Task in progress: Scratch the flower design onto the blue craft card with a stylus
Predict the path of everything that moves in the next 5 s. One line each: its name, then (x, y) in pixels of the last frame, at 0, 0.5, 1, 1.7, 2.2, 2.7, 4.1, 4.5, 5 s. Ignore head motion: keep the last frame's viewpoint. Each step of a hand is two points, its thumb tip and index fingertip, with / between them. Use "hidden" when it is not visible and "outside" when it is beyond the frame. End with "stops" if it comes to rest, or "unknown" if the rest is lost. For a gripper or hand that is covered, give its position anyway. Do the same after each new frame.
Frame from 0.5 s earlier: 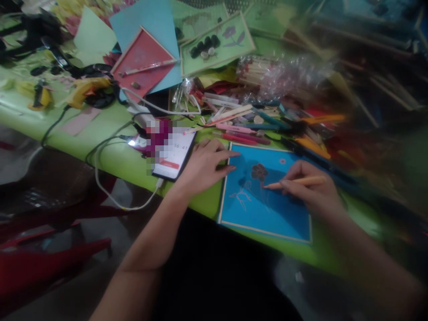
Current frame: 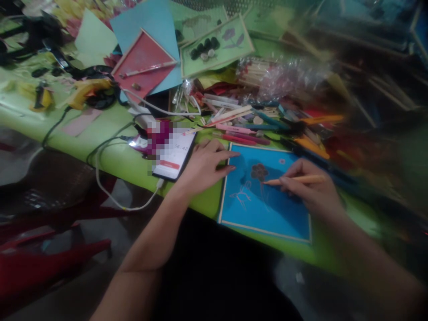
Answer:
orange stylus pen: (294, 181) (295, 180) (294, 186) (294, 185) (294, 187) (293, 188) stops
right hand: (276, 176)/(287, 183) (276, 176)/(287, 183) (275, 181)/(287, 188) (276, 182)/(286, 188) (276, 184)/(286, 190) (274, 185)/(285, 191) (274, 187)/(287, 192) stops

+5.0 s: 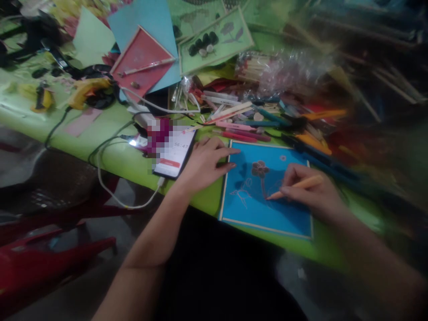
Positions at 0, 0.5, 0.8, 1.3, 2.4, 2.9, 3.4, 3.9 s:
right hand: (276, 187)/(288, 192) (277, 185)/(289, 189) (276, 185)/(289, 190) (277, 188)/(290, 191) (279, 197)/(292, 198) (276, 192)/(290, 194) stops

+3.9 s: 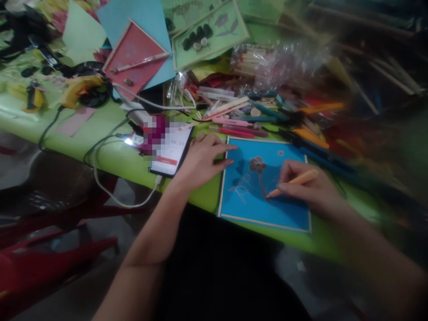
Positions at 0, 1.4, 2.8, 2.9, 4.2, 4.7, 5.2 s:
orange stylus pen: (292, 185) (293, 187) (293, 183) (293, 182) (312, 167) (324, 159) (313, 195)
left hand: (230, 160)/(236, 147) (229, 160)/(235, 147) (229, 160)/(235, 147) (229, 160)/(235, 148) (230, 160)/(235, 148) (227, 158)/(227, 152) (225, 164)/(222, 163)
right hand: (272, 185)/(287, 188) (274, 191)/(289, 191) (275, 184)/(288, 187) (275, 182)/(288, 185) (295, 164)/(302, 165) (311, 156)/(311, 155) (299, 187)/(299, 187)

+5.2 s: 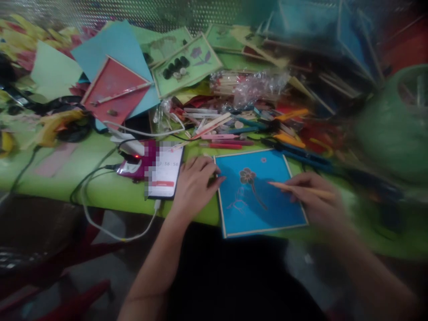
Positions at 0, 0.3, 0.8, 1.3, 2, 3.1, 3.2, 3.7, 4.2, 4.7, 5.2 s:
left hand: (220, 176)/(218, 175) (222, 187)/(229, 177) stops

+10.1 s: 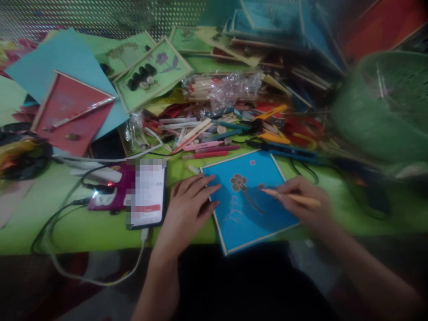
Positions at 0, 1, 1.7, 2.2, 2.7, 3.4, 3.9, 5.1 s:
orange stylus pen: (290, 196) (296, 195) (291, 198) (295, 195) (290, 198) (293, 198) (311, 189) (256, 184)
right hand: (277, 194)/(280, 196) (282, 191)/(285, 194) (277, 195)/(280, 197) (282, 190)/(284, 194) (277, 195)/(280, 197) (279, 193)/(282, 196) (296, 183)/(299, 184) (242, 187)/(253, 184)

